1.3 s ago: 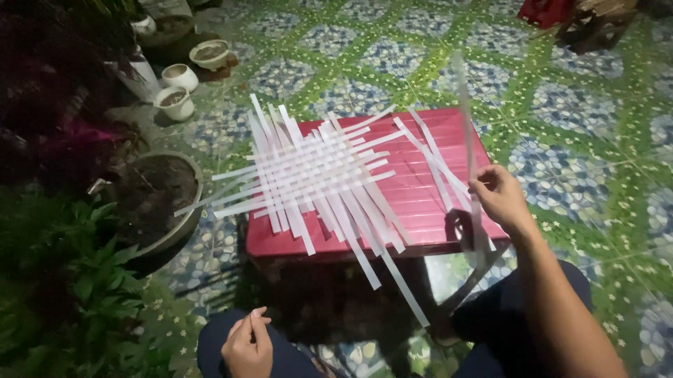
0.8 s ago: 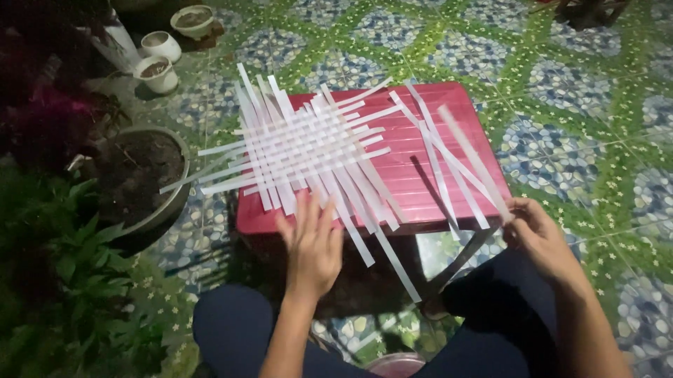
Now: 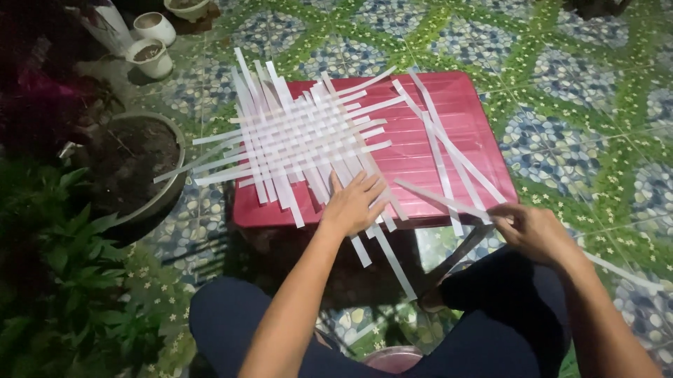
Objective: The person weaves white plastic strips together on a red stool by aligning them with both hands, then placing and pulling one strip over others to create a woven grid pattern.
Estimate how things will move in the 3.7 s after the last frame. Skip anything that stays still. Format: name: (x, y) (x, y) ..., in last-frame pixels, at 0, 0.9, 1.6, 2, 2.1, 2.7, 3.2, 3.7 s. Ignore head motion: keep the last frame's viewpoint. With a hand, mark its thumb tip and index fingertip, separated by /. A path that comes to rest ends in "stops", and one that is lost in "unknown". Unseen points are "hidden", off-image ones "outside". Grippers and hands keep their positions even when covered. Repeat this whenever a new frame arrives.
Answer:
long white plastic strip: (490, 217) (508, 239) (490, 236) (483, 231) (486, 232) (507, 238) (506, 244) (508, 227)
left hand: (389, 202)/(386, 181) (373, 203)/(379, 186) (372, 204)/(379, 186) (372, 204)/(378, 187) (372, 204)/(378, 187) (372, 203)/(380, 187) (373, 202)/(380, 187) (380, 209)/(380, 187)
right hand: (496, 221)/(490, 216) (515, 242)/(502, 236) (492, 237)/(480, 235) (481, 230)/(471, 230) (488, 232)/(477, 232) (474, 236)/(473, 223) (415, 236)/(412, 213) (424, 213)/(421, 208)

